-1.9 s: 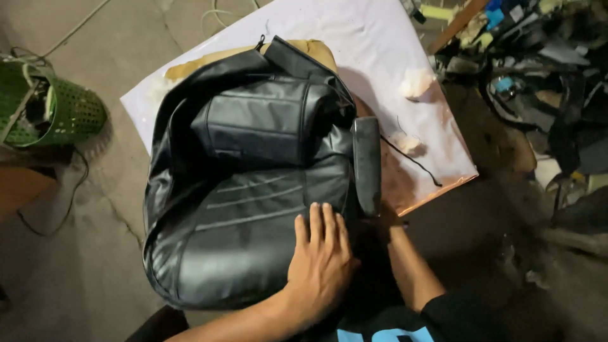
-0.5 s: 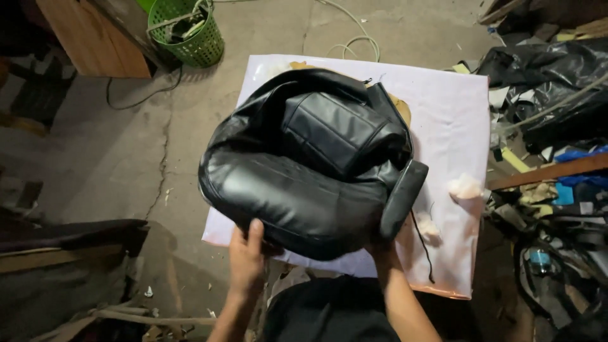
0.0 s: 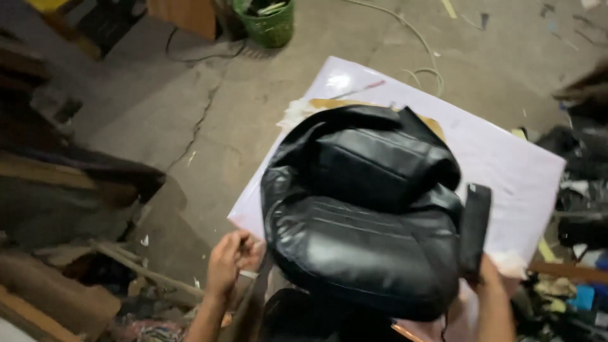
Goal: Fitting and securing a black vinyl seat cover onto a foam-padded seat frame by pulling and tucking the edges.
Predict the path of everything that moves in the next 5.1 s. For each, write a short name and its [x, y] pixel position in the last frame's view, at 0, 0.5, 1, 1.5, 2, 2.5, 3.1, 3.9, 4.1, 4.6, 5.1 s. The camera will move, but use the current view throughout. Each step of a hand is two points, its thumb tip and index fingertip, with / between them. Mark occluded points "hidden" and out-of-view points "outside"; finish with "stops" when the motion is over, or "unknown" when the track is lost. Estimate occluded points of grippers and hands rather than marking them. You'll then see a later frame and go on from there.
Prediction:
black vinyl seat cover: [363, 209] [342, 192] [344, 180] [355, 179] [359, 178] [347, 171] [336, 183] [365, 197] [365, 209] [361, 218] [353, 213]
yellow foam seat with armrest: [371, 106] [335, 97] [335, 97] [335, 97] [335, 97] [335, 97] [335, 97] [303, 113] [269, 138] [250, 172] [226, 166]
wad of white stuffing: [296, 114] [296, 114] [296, 114] [296, 114] [296, 114] [296, 114] [296, 114] [296, 114] [296, 114] [296, 114] [274, 201]
left hand: [247, 237]/[254, 235] [273, 199]/[272, 211] [268, 185]/[267, 193] [258, 174]/[268, 180] [272, 186]/[281, 196] [271, 191]/[284, 196] [252, 174]/[271, 187] [287, 220]/[292, 225] [292, 251]/[294, 258] [283, 280]/[280, 284] [262, 222]/[246, 186]
right hand: [478, 246]/[469, 240] [311, 191]/[306, 177] [283, 174]/[283, 161] [280, 170]/[278, 158] [267, 158]/[274, 159] [261, 185]/[264, 179] [275, 195]/[277, 189] [329, 315]/[357, 300] [342, 307]/[378, 301] [353, 297]/[424, 325] [360, 300]/[431, 330]

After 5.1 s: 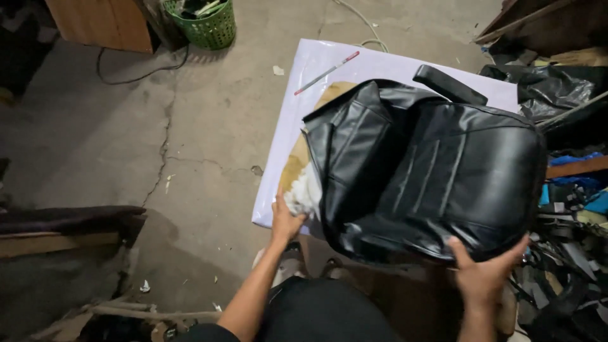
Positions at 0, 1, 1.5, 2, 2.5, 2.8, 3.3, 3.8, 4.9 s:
black vinyl seat cover: [413, 169] [413, 155] [415, 156] [404, 161] [400, 163] [399, 164] [396, 165] [395, 167] [393, 174]
yellow foam seat with armrest: [299, 157] [251, 83] stops
wad of white stuffing: [302, 195] [311, 195] [306, 196] [290, 183] [296, 193] [296, 194] [299, 196] [303, 193] [288, 192]
left hand: [306, 215]/[277, 186] [291, 201]/[303, 177] [301, 210]/[303, 204] [302, 210]/[300, 185] [294, 214]/[298, 184] [297, 197]/[298, 176] [289, 190]/[293, 174] [292, 184]/[295, 164] [281, 185]/[278, 173]
right hand: [454, 240]/[527, 238] [381, 180]/[380, 177] [379, 164]/[355, 164] [319, 184]/[332, 158] [319, 187]/[316, 168] [307, 194]/[312, 171] [313, 187]/[318, 165] [306, 194]/[309, 169] [288, 208]/[293, 175]

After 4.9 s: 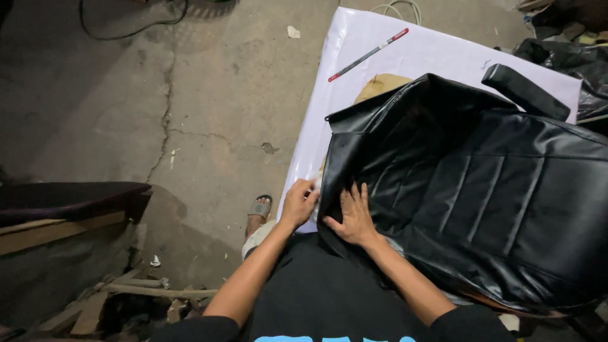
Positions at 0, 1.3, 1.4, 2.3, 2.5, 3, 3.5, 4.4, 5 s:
black vinyl seat cover: [451, 195] [453, 194] [452, 193] [402, 152] [422, 150] [427, 142] [452, 182] [456, 208] [447, 185]
yellow foam seat with armrest: [378, 87] [378, 87] [378, 87] [378, 87] [378, 87] [378, 87] [378, 87] [376, 111] [375, 106]
left hand: [317, 191]/[313, 177] [309, 168]/[310, 172] [308, 168]/[309, 172] [276, 172]/[269, 176] [289, 174]/[286, 177] [305, 185]/[305, 188] [315, 117]/[310, 120] [369, 130]/[367, 128] [341, 107]/[340, 114]
right hand: [325, 219]/[333, 184] [318, 218]/[329, 185] [321, 216]/[328, 182] [309, 211]/[305, 218] [319, 207]/[317, 207] [348, 222]/[345, 230] [374, 262]/[371, 254] [348, 274]/[343, 263] [379, 238]/[385, 236]

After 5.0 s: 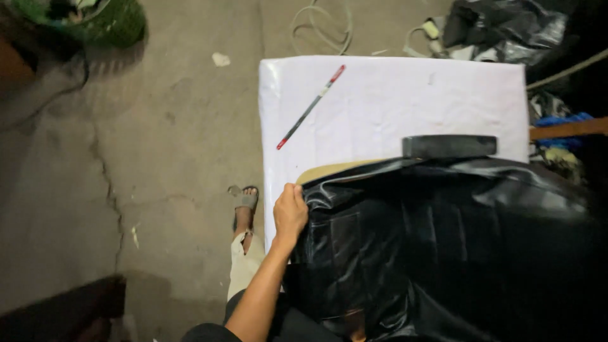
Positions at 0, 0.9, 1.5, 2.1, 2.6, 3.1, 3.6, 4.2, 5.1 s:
black vinyl seat cover: [423, 247] [407, 221] [406, 205] [384, 212] [382, 216] [381, 215] [385, 210] [382, 211] [377, 222]
yellow foam seat with armrest: [328, 172] [484, 168] stops
left hand: [294, 187]/[295, 191] [297, 207]/[295, 187] [293, 194]/[294, 184] [293, 189]/[294, 186] [293, 196]/[291, 184] [298, 202]/[296, 184] [294, 184]/[297, 170] [301, 182]/[299, 183] [296, 191]/[296, 197]
right hand: [374, 319]/[378, 305] [323, 180]/[315, 169] [310, 171]/[309, 166] [301, 178]/[306, 170] [321, 177]/[314, 173] [320, 182]/[316, 174] [318, 169]/[319, 169] [307, 171]/[309, 171] [305, 178]/[315, 175]

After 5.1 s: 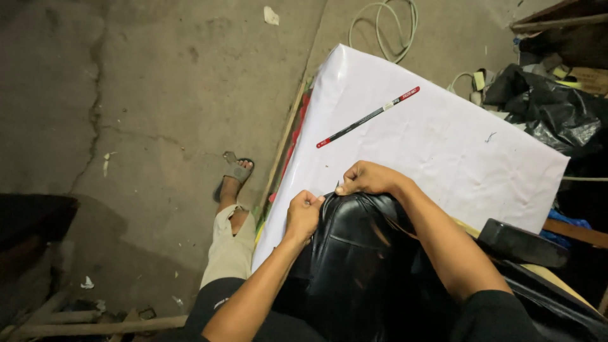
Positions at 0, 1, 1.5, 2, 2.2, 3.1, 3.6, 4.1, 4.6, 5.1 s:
black vinyl seat cover: [399, 271] [406, 275] [412, 288] [403, 281] [400, 279] [410, 288] [446, 323] [400, 291] [457, 315] [474, 340]
red-handled scissors: [337, 186] [337, 186] [337, 186] [337, 186] [342, 200] [381, 143] stops
left hand: [320, 200]/[318, 206] [326, 206]/[324, 212] [333, 215]/[331, 220] [329, 215]/[330, 216] [329, 211]/[333, 204] [349, 212]/[342, 196] [303, 237]/[299, 237] [296, 231]/[289, 222] outside outside
right hand: [341, 193]/[353, 194] [361, 188]/[371, 195] [368, 193]/[377, 197] [377, 205]/[380, 205] [375, 203]/[379, 202] [369, 182]/[375, 180] outside outside/[281, 341] outside outside

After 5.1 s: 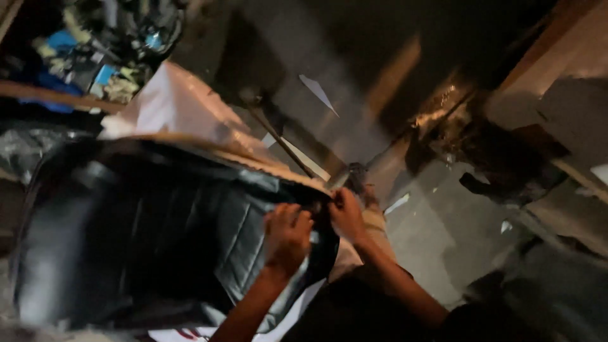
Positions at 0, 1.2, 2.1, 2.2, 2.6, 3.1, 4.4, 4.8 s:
black vinyl seat cover: [171, 237] [207, 206] [249, 216] [251, 214] [244, 205] [244, 207] [216, 212] [171, 229]
left hand: [313, 219]/[309, 208] [314, 200]/[327, 188] [333, 188]/[326, 182] [335, 188]/[327, 183] [318, 181]/[309, 179] [316, 175]/[312, 174] [332, 190]/[323, 186] [307, 172]/[298, 166]
right hand: [328, 204]/[332, 197] [332, 216]/[330, 199] [329, 203]/[326, 206] [331, 198]/[328, 203] [325, 194]/[323, 199] [317, 192]/[317, 202] [309, 206]/[321, 197] [310, 198]/[325, 186]

